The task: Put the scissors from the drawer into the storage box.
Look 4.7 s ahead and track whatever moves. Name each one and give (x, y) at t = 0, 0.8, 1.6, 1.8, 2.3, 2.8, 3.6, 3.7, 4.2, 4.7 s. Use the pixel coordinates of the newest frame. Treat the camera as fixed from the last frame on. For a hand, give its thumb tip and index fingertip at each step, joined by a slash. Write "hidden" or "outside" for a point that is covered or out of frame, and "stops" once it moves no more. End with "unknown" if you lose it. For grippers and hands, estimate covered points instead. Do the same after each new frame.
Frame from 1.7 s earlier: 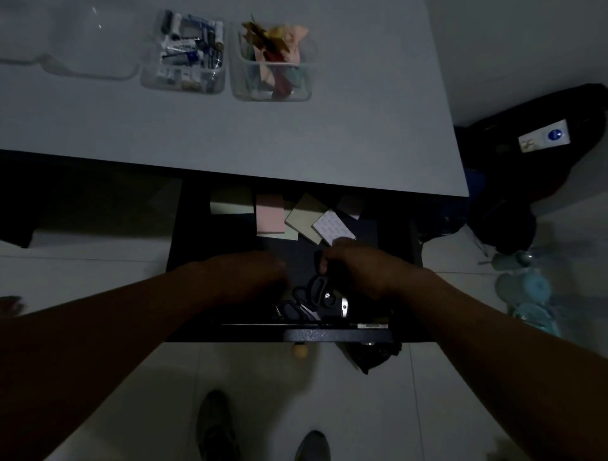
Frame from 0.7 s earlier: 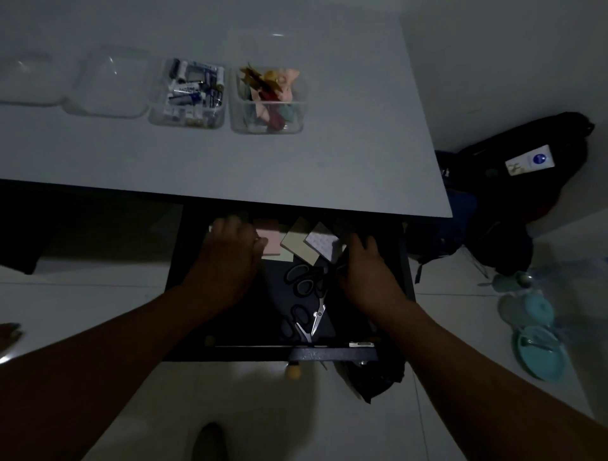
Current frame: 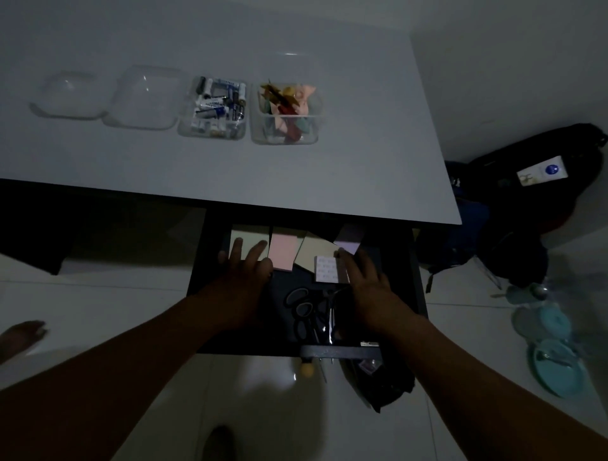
black-handled scissors: (304, 298) (304, 298) (304, 298) (304, 298) (312, 293) (294, 275) (285, 283) (284, 280) (266, 274) (260, 280)
black-handled scissors: (330, 316) (330, 316) (330, 316) (330, 316) (331, 306) (332, 299) (302, 266) (303, 262) (305, 280) (300, 272)
left hand: (266, 323)/(264, 265) (208, 113)/(214, 131) (224, 107)/(222, 102) (262, 221)/(256, 210) (303, 312)/(304, 281) (283, 283)/(280, 285) (296, 289)/(292, 281) (293, 287)/(290, 277) (275, 272)/(282, 270) (271, 283)/(277, 270)
right hand: (345, 329)/(341, 253) (276, 235)/(270, 227) (343, 287)/(344, 290) (348, 309)/(347, 310) (330, 311)/(336, 310) (336, 307)/(338, 303) (303, 279)/(306, 275) (302, 268)/(301, 265) (303, 275)/(301, 273) (313, 260)/(307, 248)

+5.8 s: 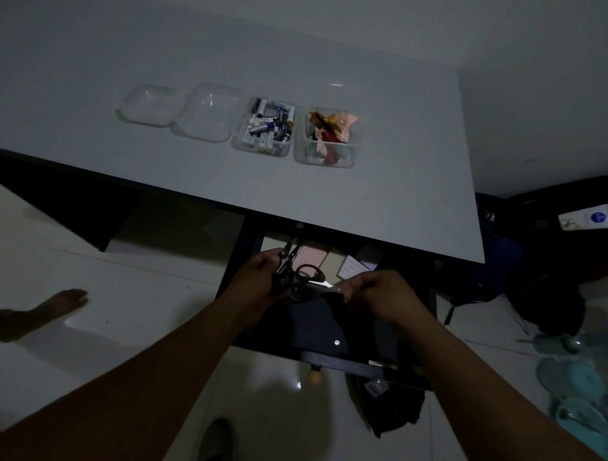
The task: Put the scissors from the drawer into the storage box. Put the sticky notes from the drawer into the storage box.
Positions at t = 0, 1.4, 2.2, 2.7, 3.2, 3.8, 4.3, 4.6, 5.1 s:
pink sticky note pad: (311, 259) (311, 259) (311, 259) (311, 259) (311, 259) (312, 261) (296, 270) (291, 268) hidden
lilac patterned sticky note pad: (352, 269) hidden hidden hidden hidden (360, 273) (338, 279) (320, 269) (303, 262)
black-handled scissors: (286, 261) (232, 192) (203, 115) (203, 109) stops
black-handled scissors: (316, 282) (230, 194) (200, 111) (207, 112) (214, 113) stops
left hand: (281, 262)/(291, 255) (219, 189)/(230, 185) (204, 88)/(192, 102) (194, 65)/(202, 67) (293, 272)/(290, 258) (317, 277)/(298, 248) (289, 269)/(293, 269) (286, 264)/(293, 257) (295, 254)/(308, 261)
right hand: (350, 299)/(342, 296) (249, 161)/(244, 172) (204, 92)/(200, 96) (217, 139)/(216, 139) (351, 281)/(343, 276) (351, 283)/(367, 270) (341, 283)/(341, 279) (325, 273)/(324, 267) (296, 273)/(296, 266)

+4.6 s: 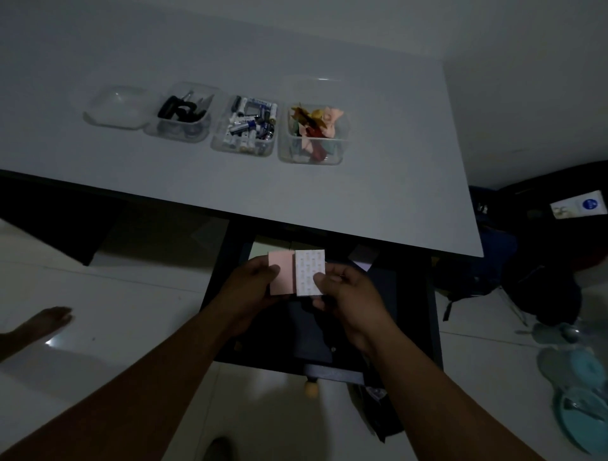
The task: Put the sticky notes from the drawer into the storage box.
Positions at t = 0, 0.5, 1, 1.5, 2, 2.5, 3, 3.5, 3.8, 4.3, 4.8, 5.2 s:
lilac patterned sticky note pad: (310, 273) (293, 268) (277, 278) (282, 281) hidden hidden hidden hidden hidden hidden hidden hidden
tan sticky note pad: hidden hidden (323, 281) (314, 269) (286, 289) (284, 288) (297, 288) (289, 282) (291, 283) (291, 288) (292, 294) (297, 289)
purple sticky note pad: (363, 257) (363, 257) (363, 257) (356, 260) (348, 264) (340, 269) (272, 289) (262, 286) (263, 286) (270, 311) hidden hidden
pale green sticky note pad: (304, 256) (304, 256) (304, 256) (304, 256) (304, 256) (304, 256) (304, 256) (318, 266) (316, 259) (262, 282) (259, 289) (267, 286)
pale green sticky note pad: (262, 251) (262, 251) (262, 251) (262, 251) (262, 251) (262, 251) (262, 251) (262, 251) (262, 251) (262, 251) (279, 252) (331, 267)
left hand: (275, 269)/(283, 260) (285, 257)/(298, 264) (273, 270)/(276, 264) (295, 268)/(300, 268) (292, 299)/(286, 268) (286, 282)/(284, 273) (275, 282)/(280, 272) (268, 278)/(271, 268) (271, 276)/(273, 268) (273, 270)/(276, 272) (268, 276)/(269, 275) (277, 273)/(274, 271)
right hand: (317, 276)/(316, 270) (286, 278)/(286, 270) (316, 299)/(339, 269) (322, 264)/(325, 254) (343, 269)/(355, 268) (326, 284)/(349, 254) (319, 262)/(321, 253) (319, 277)/(342, 267) (326, 272)/(327, 263) (288, 273)/(290, 272) (283, 267)/(298, 262) (340, 272)/(343, 263)

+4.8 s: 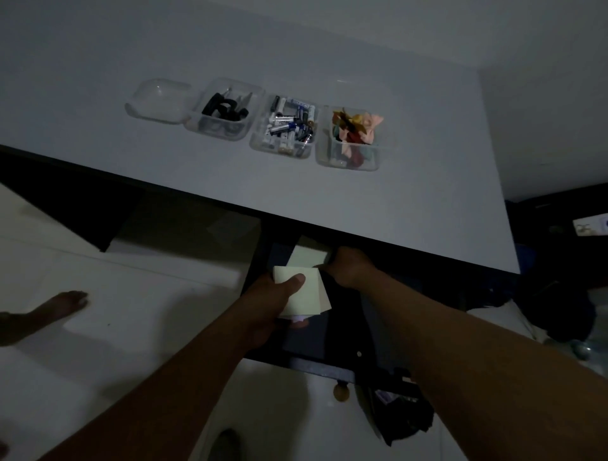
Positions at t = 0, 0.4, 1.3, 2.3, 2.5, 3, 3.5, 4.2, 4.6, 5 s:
purple sticky note pad: hidden hidden hidden hidden hidden hidden hidden (146, 91) (140, 79) (137, 81)
pale green sticky note pad: (297, 291) (304, 289) (318, 291) hidden hidden hidden hidden hidden hidden hidden
pale green sticky note pad: (309, 254) (365, 273) (370, 282) (308, 281) (290, 249) (144, 50) (152, 67) (164, 78) (164, 80) (171, 69)
left hand: (303, 278)/(300, 277) (312, 276)/(306, 273) (323, 278)/(318, 266) (313, 269)/(300, 252) (294, 245)/(273, 212) (133, 38)/(148, 38) (143, 57)/(148, 69) (139, 57)/(139, 50) (139, 64)/(135, 50) (170, 61)/(167, 53)
right hand: (312, 268)/(324, 264) (373, 278)/(375, 269) (381, 289)/(373, 263) (338, 263)/(316, 263) (324, 235)/(296, 236) (173, 37)/(156, 41) (168, 42)/(170, 57) (180, 80)/(175, 69) (176, 83)/(177, 67) (210, 87)/(204, 67)

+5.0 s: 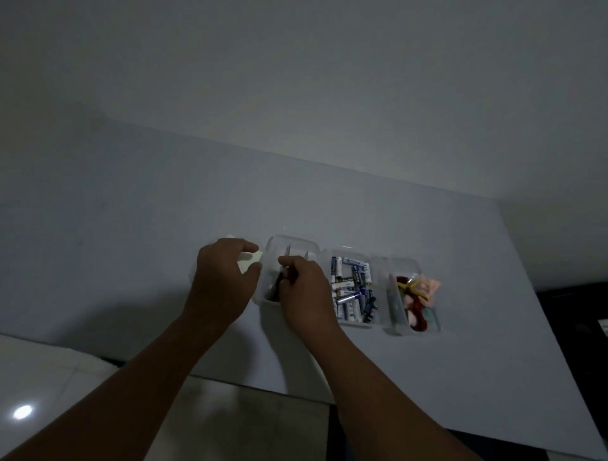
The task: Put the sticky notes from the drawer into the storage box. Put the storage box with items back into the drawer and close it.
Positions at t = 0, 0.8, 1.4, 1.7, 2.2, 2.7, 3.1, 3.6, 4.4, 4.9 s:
clear box of batteries: (352, 289) (352, 289) (357, 295) (376, 359) outside outside outside (368, 438) stops
clear box of colorful bows: (414, 298) (414, 298) (416, 323) (447, 382) outside outside outside (433, 460) (429, 447) (425, 455)
pale green sticky note pad: (248, 258) (235, 261) stops
left hand: (257, 267)/(251, 255) (400, 313)/(390, 303) (365, 327)/(359, 337) (373, 405)/(366, 390) outside outside outside outside outside (330, 431)/(322, 411)
right hand: (291, 284)/(282, 260) (457, 311)/(457, 298) (462, 351)/(456, 334) (505, 422)/(494, 404) outside outside outside outside/(472, 448) outside/(429, 459) outside/(433, 418)

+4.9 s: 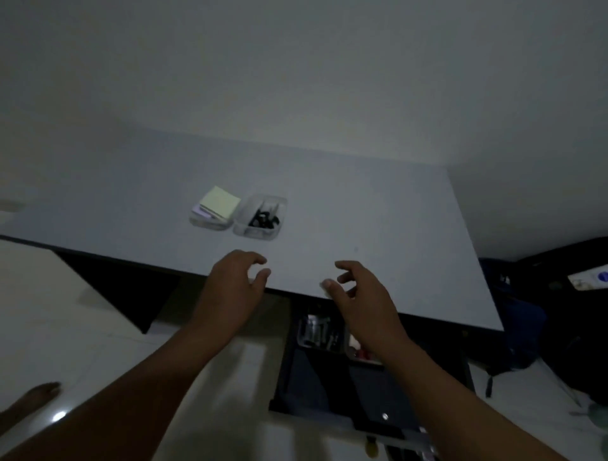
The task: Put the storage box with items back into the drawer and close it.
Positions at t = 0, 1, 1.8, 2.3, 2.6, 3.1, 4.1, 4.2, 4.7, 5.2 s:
clear rectangular plastic box: (262, 217) (264, 219) (297, 242) (394, 352) (423, 384) (437, 373) (419, 348) (420, 349) (424, 353) (424, 353)
small clear square box: (213, 217) (222, 215) (255, 239) (329, 347) (344, 386) (344, 373) (357, 377) (356, 377) (369, 383) (371, 385)
pale green sticky note pad: (219, 202) (226, 202) (257, 231) (331, 344) (348, 383) (346, 370) (357, 375) (356, 374) (370, 379) (380, 382)
black-handled scissors: (259, 218) (256, 221) (290, 245) (387, 366) (419, 405) (429, 389) (410, 354) (412, 356) stops
black-handled scissors: (270, 221) (269, 222) (305, 246) (407, 367) (437, 407) (446, 392) hidden hidden hidden hidden
left hand: (264, 272)/(261, 263) (231, 226)/(221, 197) (268, 252)/(259, 215) (352, 383)/(337, 323) (372, 425)/(350, 361) (359, 411)/(353, 352) (374, 417)/(363, 355) (373, 415)/(363, 354) (391, 409)/(376, 356) (374, 402)/(364, 370)
right hand: (325, 280)/(332, 264) (279, 226)/(286, 211) (322, 249)/(322, 233) (427, 362)/(420, 346) (461, 401)/(452, 387) (475, 413)/(468, 386) (435, 379)/(438, 344) (437, 376)/(437, 343) (391, 384)/(382, 385) (404, 388)/(401, 395)

